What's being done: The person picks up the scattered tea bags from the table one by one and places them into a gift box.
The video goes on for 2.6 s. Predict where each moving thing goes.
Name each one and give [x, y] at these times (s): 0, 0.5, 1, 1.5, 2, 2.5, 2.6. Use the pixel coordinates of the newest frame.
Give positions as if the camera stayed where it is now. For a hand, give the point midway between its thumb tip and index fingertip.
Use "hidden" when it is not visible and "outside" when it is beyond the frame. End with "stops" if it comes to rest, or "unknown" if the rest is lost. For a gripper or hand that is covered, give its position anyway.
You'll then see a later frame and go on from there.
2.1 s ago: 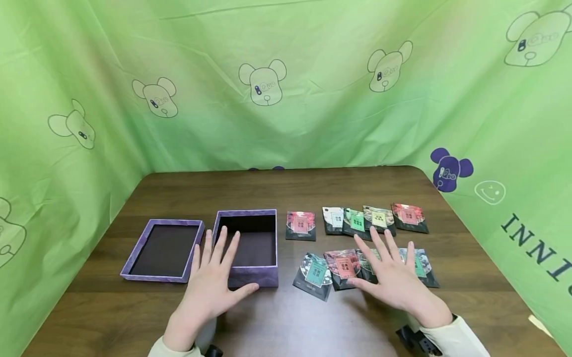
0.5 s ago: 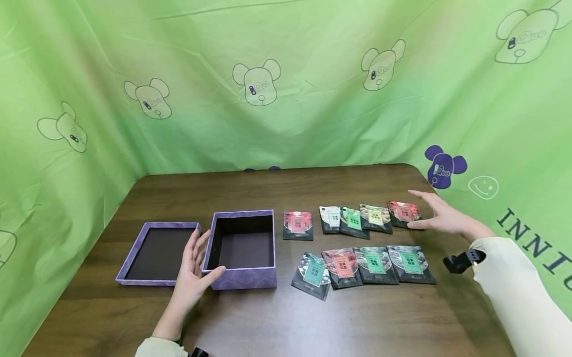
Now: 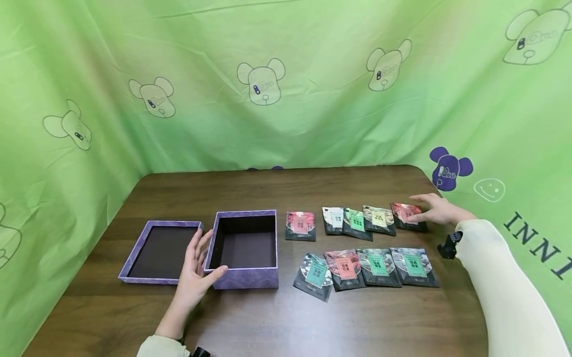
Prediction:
red tea bag packet: [408, 216] [408, 215] [409, 212] [407, 212] [408, 204] [402, 198] hidden
right hand: [426, 209] [429, 213] [431, 206] [434, 205] [435, 199] [430, 191] unknown

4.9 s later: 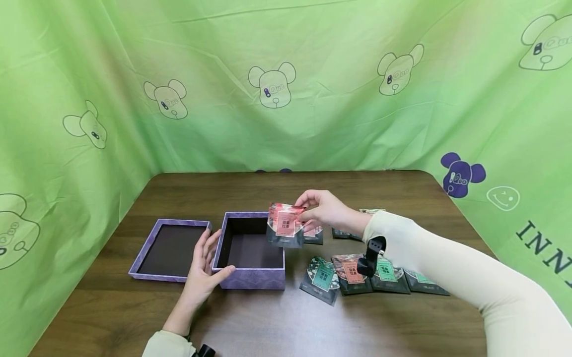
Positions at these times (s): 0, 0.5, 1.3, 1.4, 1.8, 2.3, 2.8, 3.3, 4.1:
red tea bag packet: [286, 225] [259, 234] [245, 248] [245, 248] [250, 258] stops
right hand: [313, 215] [286, 222] [269, 236] [269, 236] [272, 236] [277, 233] [302, 219] [336, 208] [373, 201]

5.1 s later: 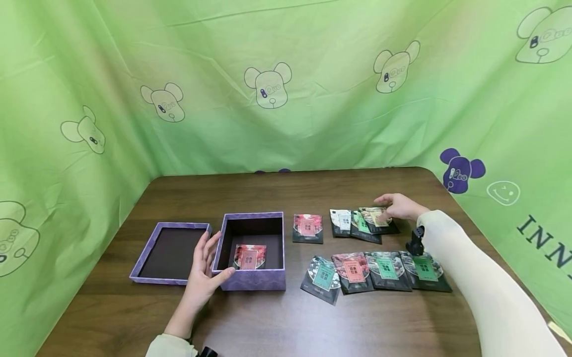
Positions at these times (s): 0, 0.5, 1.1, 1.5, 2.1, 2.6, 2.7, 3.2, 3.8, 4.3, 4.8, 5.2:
yellow tea bag packet: [378, 219] [378, 220] [378, 218] [378, 219] [364, 212] [351, 207] [348, 207] [329, 208] [308, 214] [285, 223] [261, 232] [248, 239]
right hand: [390, 212] [392, 216] [393, 207] [394, 205] [384, 198] [372, 195] [369, 194] [352, 194] [332, 200] [308, 207] [285, 216] [271, 223]

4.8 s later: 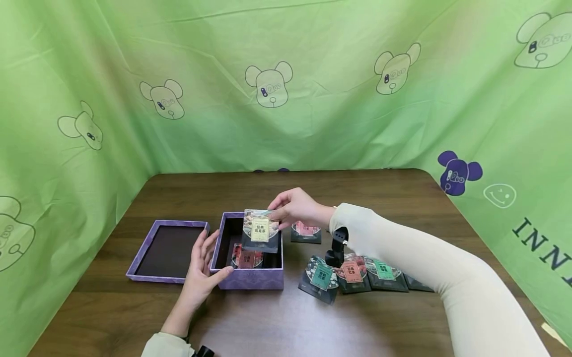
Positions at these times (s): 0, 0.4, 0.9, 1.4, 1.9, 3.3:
yellow tea bag packet: [260, 231] [246, 238] [247, 247] [248, 252] stops
right hand: [284, 215] [270, 222] [266, 232] [269, 233] [282, 220] unknown

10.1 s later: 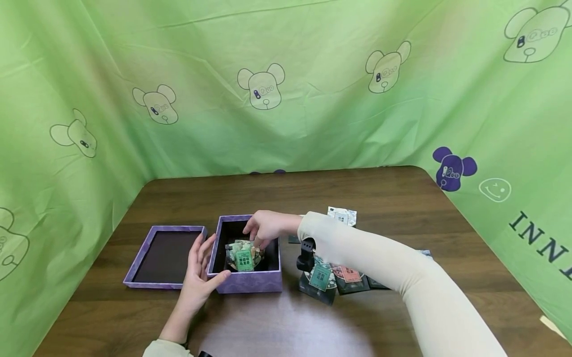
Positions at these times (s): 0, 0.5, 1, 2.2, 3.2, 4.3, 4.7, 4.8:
right hand: [265, 240] [267, 231] [286, 217] [341, 208] [356, 216] [360, 215] [359, 212] [358, 210]

